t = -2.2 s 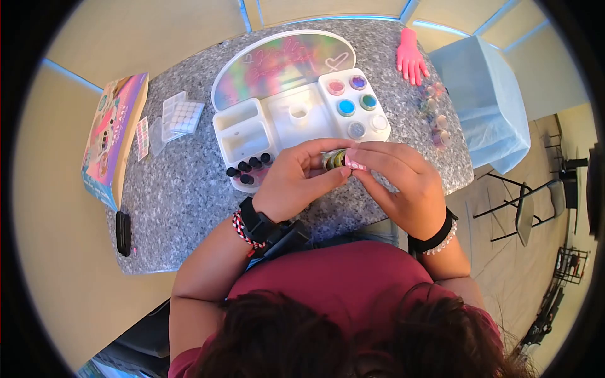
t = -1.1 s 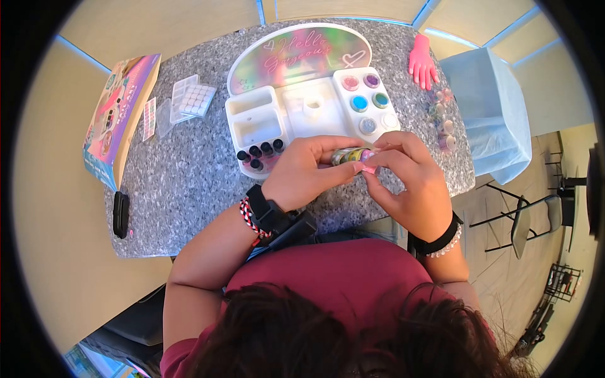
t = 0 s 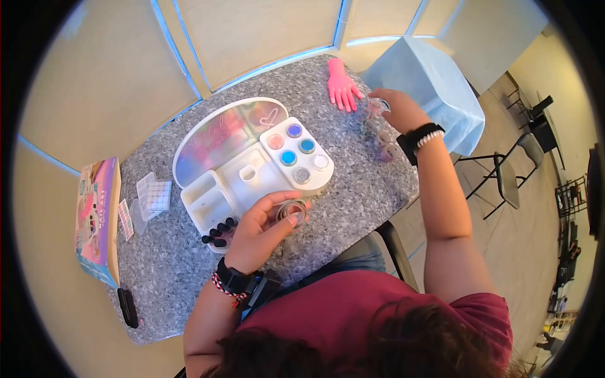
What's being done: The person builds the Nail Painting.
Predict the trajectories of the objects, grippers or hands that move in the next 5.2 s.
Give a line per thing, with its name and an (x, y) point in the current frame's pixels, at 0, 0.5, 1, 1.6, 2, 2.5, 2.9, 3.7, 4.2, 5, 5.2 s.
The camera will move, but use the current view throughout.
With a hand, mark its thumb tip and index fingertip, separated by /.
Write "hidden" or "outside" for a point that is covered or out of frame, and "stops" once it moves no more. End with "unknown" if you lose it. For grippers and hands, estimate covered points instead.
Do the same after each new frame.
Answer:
green patterned foil roll: (292, 211) (300, 222) (309, 229) (301, 232) hidden hidden hidden hidden hidden (304, 230) (306, 229)
pink floral foil roll: (376, 107) (374, 127) (321, 205) (296, 210) (302, 222) (286, 244) (302, 226) (293, 218) (303, 227) stops
left hand: (293, 214)/(299, 193) (304, 222)/(308, 207) (311, 234)/(312, 214) (297, 216)/(288, 181) (303, 231)/(295, 191) (315, 245)/(302, 209) (306, 244)/(278, 183) (304, 230)/(280, 180) (303, 244)/(296, 198) (297, 240)/(302, 199) (294, 240)/(297, 216)
right hand: (380, 108)/(371, 93) (376, 129)/(373, 120) (328, 209)/(320, 194) (311, 212)/(301, 194) (335, 182)/(338, 170) (299, 236)/(273, 232) (306, 226)/(285, 189) (307, 231)/(297, 220) (308, 231)/(304, 221) (315, 234)/(315, 222) (316, 234)/(315, 228)

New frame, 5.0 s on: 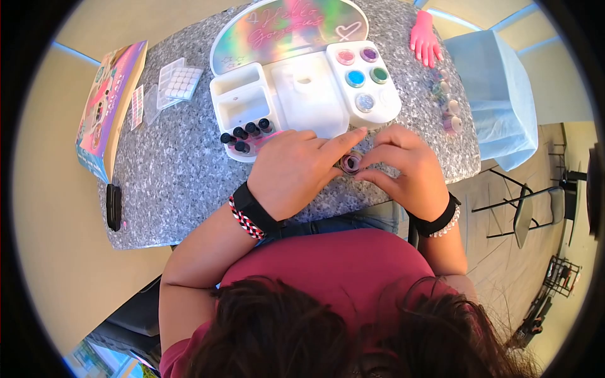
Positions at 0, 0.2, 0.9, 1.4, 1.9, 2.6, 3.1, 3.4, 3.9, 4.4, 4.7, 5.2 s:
green patterned foil roll: (349, 164) (349, 164) (301, 152) (254, 103) stops
purple dotted foil roll: (452, 124) (452, 124) (452, 124) (452, 124) (461, 129) (368, 126) (371, 137) (375, 142) (368, 135) (359, 122) (361, 128) (357, 120)
white floral foil roll: (451, 107) (451, 107) (451, 107) (451, 107) (451, 107) (451, 107) (451, 107) (451, 107) (451, 107) (451, 107) (458, 109) (375, 131)
left hand: (336, 173)/(363, 127) (332, 172)/(347, 145) (278, 162)/(282, 133) (226, 125)/(228, 89) (210, 95)/(214, 65) (370, 137)/(366, 115) (365, 145)/(365, 120) (362, 153)/(366, 122) (363, 145)/(356, 85) (354, 128)/(348, 105) (356, 132)/(349, 108) (354, 124)/(346, 100)
right hand: (362, 173)/(368, 160) (361, 174)/(363, 166) (358, 164)/(360, 148) (420, 143)/(425, 137) (458, 134)/(479, 127) (383, 151)/(413, 121) (379, 155)/(407, 122) (386, 159)/(418, 124) (378, 157)/(395, 115) (416, 126)/(433, 99) (453, 110)/(461, 97) (392, 147)/(404, 123)

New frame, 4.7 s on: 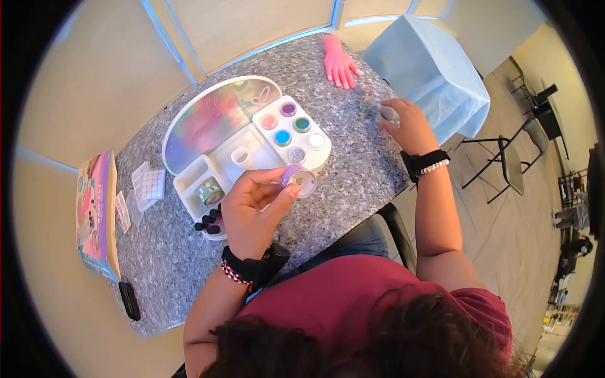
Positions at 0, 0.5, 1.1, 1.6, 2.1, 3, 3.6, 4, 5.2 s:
purple dotted foil roll: (298, 180) (291, 176) (286, 172) (286, 173) (287, 173) (295, 178) (286, 184) (295, 178) (281, 169)
white floral foil roll: (389, 114) (301, 183) (299, 177) (298, 178) (297, 178) hidden hidden hidden hidden
teal patterned foil roll: (368, 107) (368, 107) (368, 107) (368, 107) (368, 107) (368, 107) (368, 107) (368, 107) (295, 175)
left hand: (291, 187)/(279, 169) (286, 182)/(274, 165) (282, 179)/(275, 163) (282, 181)/(275, 163) (287, 181)/(278, 164) (295, 189)/(276, 152) (281, 193)/(239, 149) (298, 198)/(259, 152) (280, 180)/(260, 155)
right hand: (384, 119)/(386, 102) (317, 191)/(312, 171) (313, 184)/(309, 172) (310, 191)/(299, 175) (306, 191)/(304, 178) (302, 193)/(305, 147) (295, 201)/(301, 157) (308, 181)/(314, 145) (305, 186)/(295, 171)

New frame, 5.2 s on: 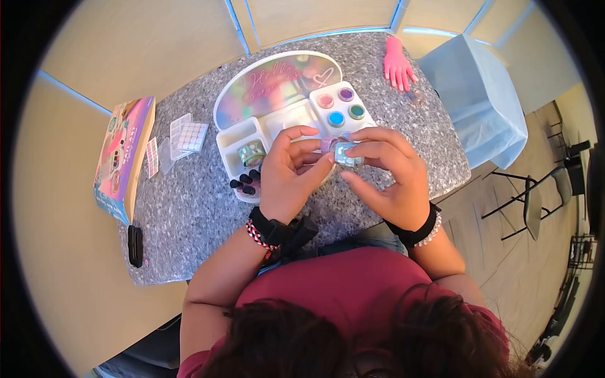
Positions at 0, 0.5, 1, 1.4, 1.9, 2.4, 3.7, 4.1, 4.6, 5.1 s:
purple dotted foil roll: (332, 146) (340, 156) (341, 158) (353, 168) (374, 180) stops
teal patterned foil roll: (348, 153) (356, 157) (352, 163) (355, 173) hidden hidden hidden hidden hidden hidden
lavender patterned foil roll: (415, 96) (415, 96) (415, 96) (415, 96) (415, 96) (423, 96) (353, 174) (353, 190) (361, 183) (374, 177)
left hand: (329, 156)/(315, 129) (339, 164)/(322, 135) (339, 164)/(321, 135) (343, 166)/(337, 142) (344, 174)/(348, 155) (348, 174)/(351, 149) (349, 187)/(346, 160) (354, 195)/(350, 166) (356, 187)/(363, 166) (343, 173)/(348, 151)
right hand: (355, 165)/(352, 148) (357, 168)/(363, 153) (359, 177)/(356, 166) (356, 189)/(359, 163) (389, 183)/(391, 148) (417, 102)/(413, 89) (385, 172)/(390, 139) (348, 195)/(334, 174) (364, 188)/(369, 173) (385, 181)/(381, 172)

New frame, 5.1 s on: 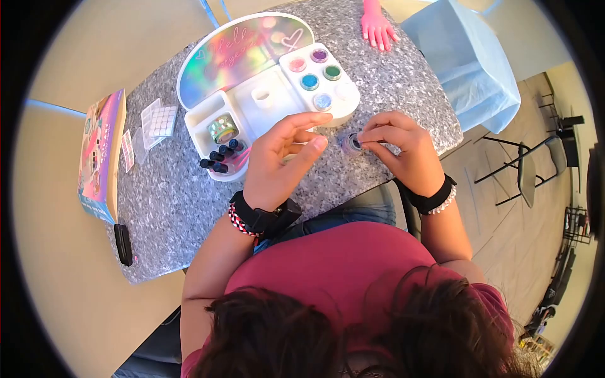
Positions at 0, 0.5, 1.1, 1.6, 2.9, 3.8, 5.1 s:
purple dotted foil roll: (353, 143) (350, 145) (353, 144) (351, 147) (343, 143) (185, 135) (195, 135)
left hand: (319, 139)/(323, 114) (321, 141)/(325, 120) (343, 175)/(346, 150) (343, 173)/(347, 153) (306, 182)/(313, 155) (188, 146)/(172, 125) (191, 146)/(181, 129)
right hand: (369, 144)/(364, 135) (362, 148)/(361, 140) (361, 148)/(357, 135) (363, 147)/(357, 139) (349, 156)/(351, 139) (230, 127)/(213, 119) (222, 128)/(210, 123)

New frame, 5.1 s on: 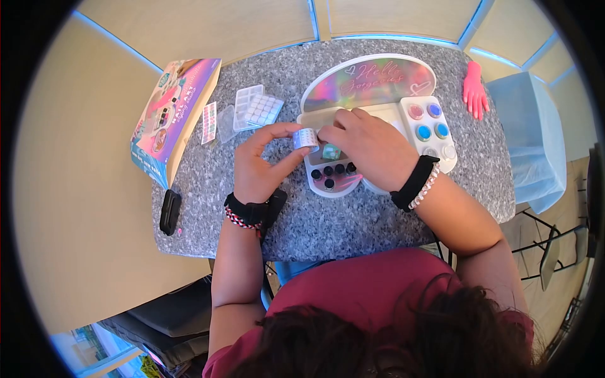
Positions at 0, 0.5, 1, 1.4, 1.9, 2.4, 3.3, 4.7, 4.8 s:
purple dotted foil roll: (305, 140) (318, 150) stops
clear plastic compartment box: (249, 105) (249, 105) (249, 105) (249, 105) (249, 105) (248, 105) (243, 86) (313, 106) (313, 106)
sheet of adhesive nail tabs: (264, 111) (264, 111) (264, 111) (264, 111) (264, 111) (264, 111) (264, 111) (274, 135) (260, 123)
left hand: (303, 151)/(298, 129) (314, 160)/(315, 139) (311, 153)/(311, 138) (288, 147)/(281, 129) (285, 145)/(288, 130) (235, 117)/(224, 98) (237, 87)/(235, 66) (269, 126)/(261, 109) (256, 121)/(246, 108)
right hand: (341, 147)/(331, 136) (372, 141)/(352, 123) (438, 135)/(436, 113) (462, 134)/(455, 122) (467, 132)/(453, 126) (473, 133)/(463, 126) (498, 151)/(493, 138) (497, 163)/(491, 149) (499, 163)/(493, 148)

